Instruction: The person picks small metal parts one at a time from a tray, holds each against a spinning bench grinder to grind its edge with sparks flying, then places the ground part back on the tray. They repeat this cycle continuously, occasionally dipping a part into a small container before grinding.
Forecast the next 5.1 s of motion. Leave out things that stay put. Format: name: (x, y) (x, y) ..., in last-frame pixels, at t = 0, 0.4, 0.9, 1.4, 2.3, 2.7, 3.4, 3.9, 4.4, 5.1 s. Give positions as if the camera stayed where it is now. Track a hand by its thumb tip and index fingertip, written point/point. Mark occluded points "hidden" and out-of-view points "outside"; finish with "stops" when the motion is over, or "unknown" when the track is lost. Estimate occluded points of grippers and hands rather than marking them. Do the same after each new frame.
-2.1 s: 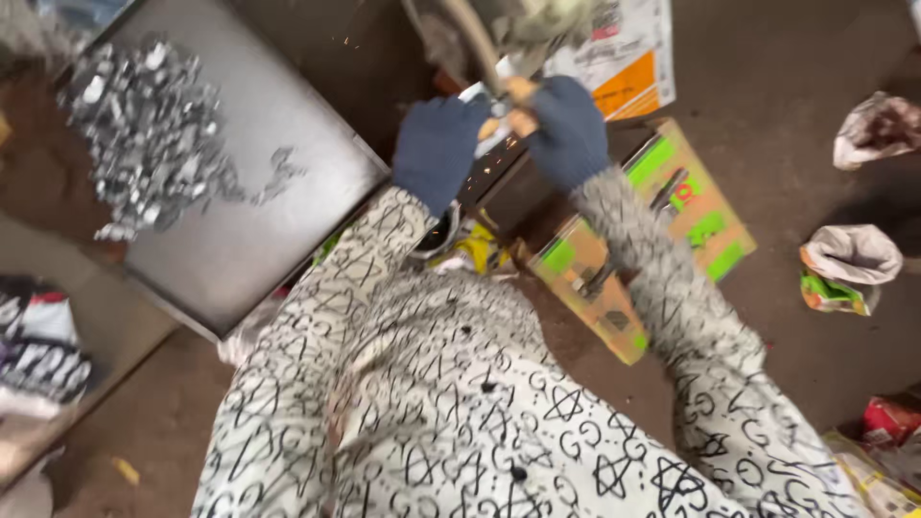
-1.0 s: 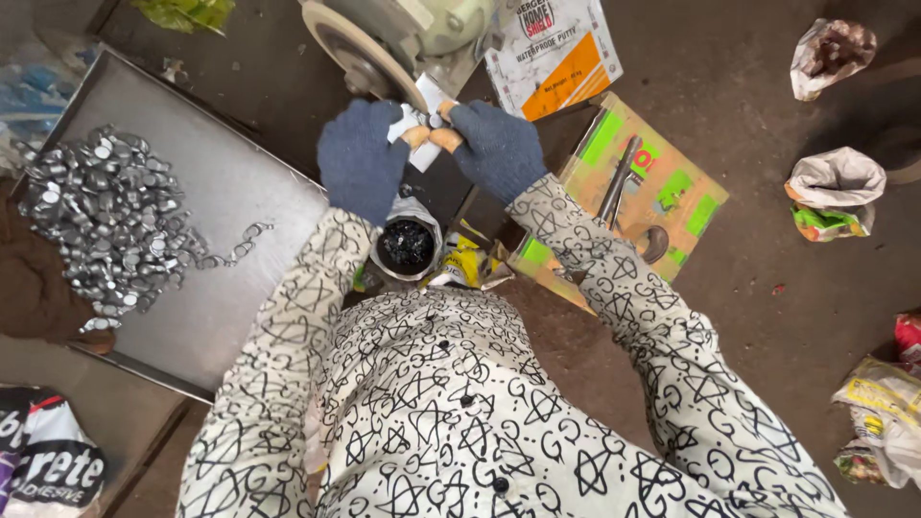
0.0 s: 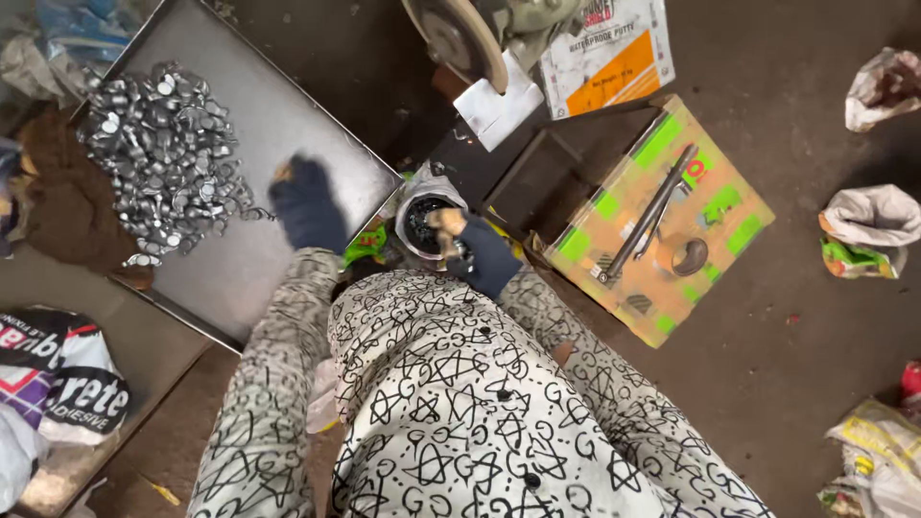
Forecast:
small shiny metal part: hidden (452, 154) (500, 97) (502, 98) hidden hidden hidden hidden hidden hidden
small shiny metal part: hidden hidden hidden hidden hidden (495, 104) (530, 97) hidden hidden hidden
small shiny metal part: hidden hidden hidden hidden hidden hidden hidden hidden (484, 130) (499, 91)
left hand: (330, 177)/(318, 129) (462, 158)/(452, 131) (486, 106)/(465, 92) (495, 121)/(494, 110) (496, 134)/(505, 100) (478, 117)/(469, 86) (502, 140)/(493, 123) (279, 166)/(251, 143) (466, 124)/(464, 96) (471, 110)/(472, 79)
right hand: (451, 220)/(435, 226) (455, 190)/(467, 156) (499, 113)/(519, 93) (511, 103)/(514, 72) (520, 154)/(519, 142) (494, 121)/(509, 99) (542, 98)/(544, 81) (448, 208)/(459, 195) (488, 148)/(499, 130) (511, 109)/(513, 82)

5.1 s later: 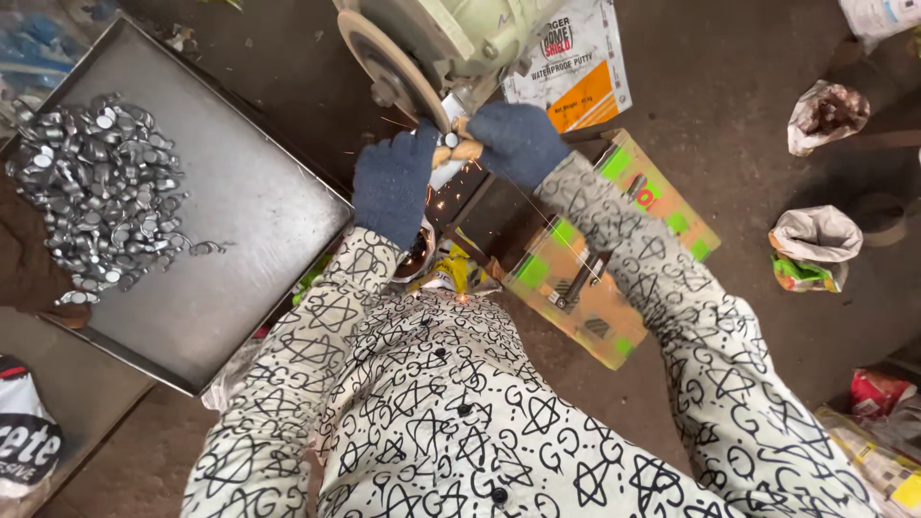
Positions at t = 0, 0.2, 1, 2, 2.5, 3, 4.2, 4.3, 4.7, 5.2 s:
small shiny metal part: hidden hidden (395, 223) (453, 134) hidden hidden hidden hidden hidden hidden
small shiny metal part: hidden hidden hidden hidden hidden (223, 194) (459, 136) hidden hidden hidden
left hand: (425, 156)/(425, 127) (444, 160)/(438, 140) (380, 215)/(381, 196) (437, 154)/(435, 140) (133, 101)/(49, 85) (246, 176)/(218, 144) (448, 161)/(444, 155) (450, 199)/(435, 173) (221, 160)/(215, 147) (423, 153)/(408, 133)
right hand: (462, 157)/(463, 131) (461, 145)/(461, 125) (395, 245)/(405, 209) (466, 148)/(461, 121) (449, 229)/(426, 240) (389, 261)/(403, 229) (467, 140)/(472, 117) (494, 171)/(484, 163) (381, 252)/(375, 242) (432, 180)/(449, 155)

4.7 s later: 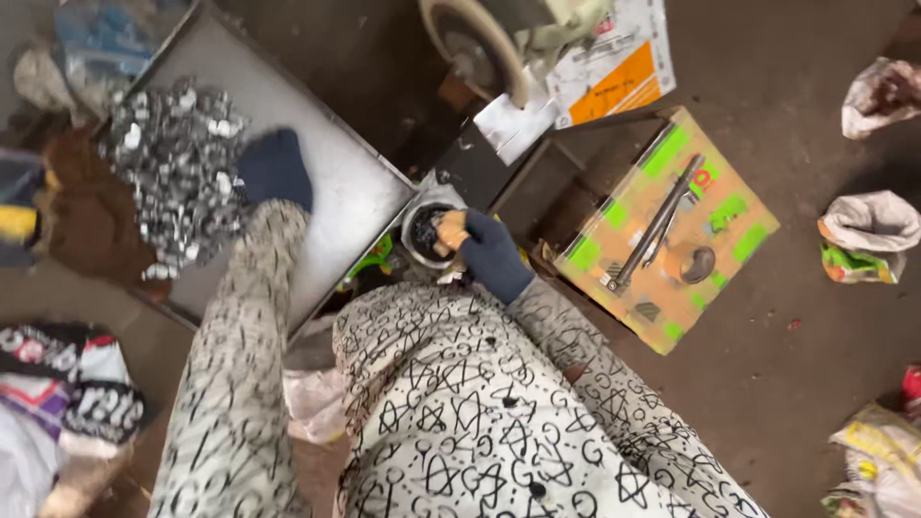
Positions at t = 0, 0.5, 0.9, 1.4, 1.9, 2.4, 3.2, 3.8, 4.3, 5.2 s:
small shiny metal part: hidden (507, 138) (520, 112) hidden hidden hidden hidden hidden hidden hidden
small shiny metal part: hidden hidden hidden hidden (414, 184) (523, 113) (521, 108) hidden hidden hidden
left hand: (293, 142)/(287, 130) (495, 129)/(480, 109) (497, 119)/(485, 107) (510, 188)/(499, 160) (408, 154)/(399, 124) (507, 119)/(492, 104) (499, 123)/(497, 109) (388, 157)/(373, 139) (505, 120)/(489, 103) (386, 164)/(375, 140)
right hand: (447, 230)/(438, 220) (502, 157)/(519, 132) (518, 130)/(532, 108) (554, 154)/(532, 158) (454, 211)/(466, 197) (519, 130)/(539, 109) (532, 124)/(535, 97) (456, 217)/(446, 219) (527, 134)/(539, 113) (502, 203)/(487, 211)

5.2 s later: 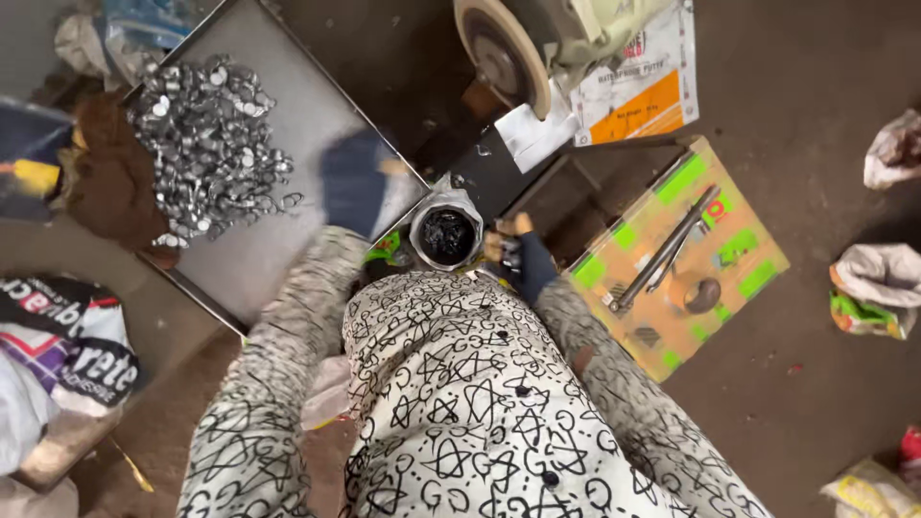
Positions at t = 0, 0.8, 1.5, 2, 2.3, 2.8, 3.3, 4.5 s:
small shiny metal part: hidden hidden hidden hidden (520, 158) (536, 125) hidden hidden
left hand: (399, 161)/(390, 136) (526, 128)/(506, 111) (497, 184)/(484, 152) (356, 151)/(353, 129) (508, 165)/(508, 117) (514, 137)/(511, 109) (448, 183)/(435, 173) (520, 141)/(514, 116)
right hand: (509, 212)/(494, 219) (535, 144)/(556, 129) (531, 195)/(514, 192) (450, 218)/(457, 200) (521, 174)/(534, 160) (543, 140)/(555, 124) (522, 211)/(503, 215) (552, 133)/(559, 112)

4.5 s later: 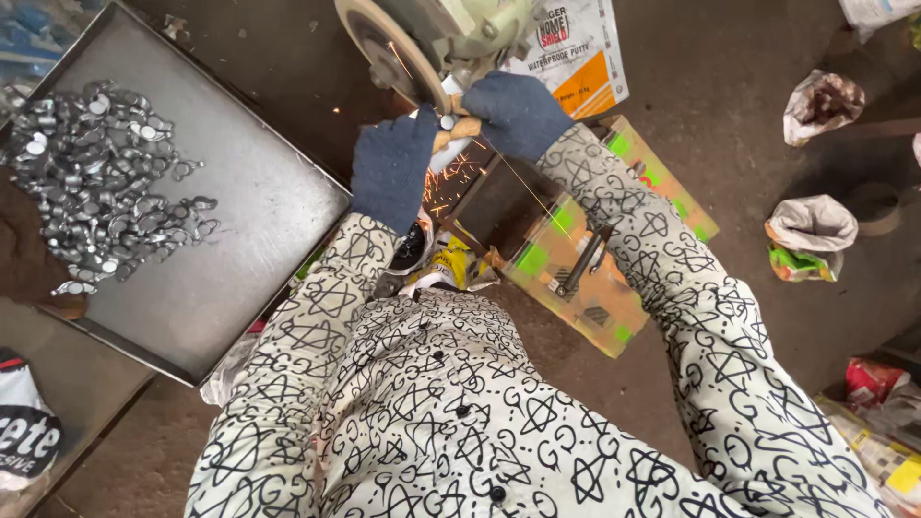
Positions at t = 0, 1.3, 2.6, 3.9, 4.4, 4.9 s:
small shiny metal part: hidden hidden hidden hidden (325, 186) (456, 127)
left hand: (436, 140)/(425, 115) (431, 131)/(418, 116) (343, 197)/(345, 178) (323, 139)/(288, 102) (317, 169)/(317, 152) (441, 135)/(424, 119)
right hand: (466, 129)/(469, 107) (451, 144)/(467, 127) (373, 249)/(379, 214) (449, 216)/(434, 210) (395, 228)/(398, 210) (452, 141)/(471, 117)

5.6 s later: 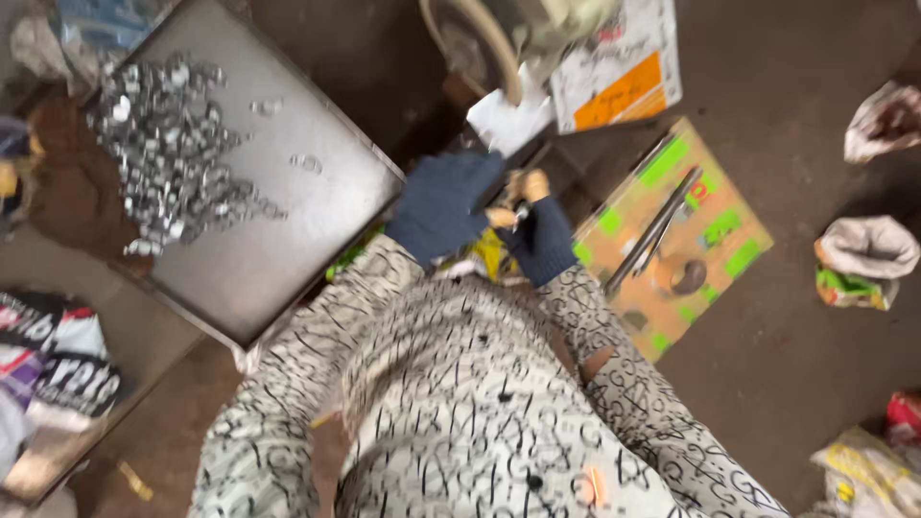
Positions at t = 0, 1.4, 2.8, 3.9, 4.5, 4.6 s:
small shiny metal part: hidden hidden hidden hidden (492, 146) (507, 119)
left hand: (491, 206)/(484, 170) (489, 130)/(484, 109) (489, 146)/(482, 110) (285, 136)/(283, 108) (473, 146)/(465, 127) (484, 132)/(478, 106)
right hand: (536, 178)/(513, 180) (520, 129)/(529, 105) (506, 154)/(520, 121) (475, 218)/(477, 224) (484, 164)/(500, 143) (503, 139)/(518, 122)

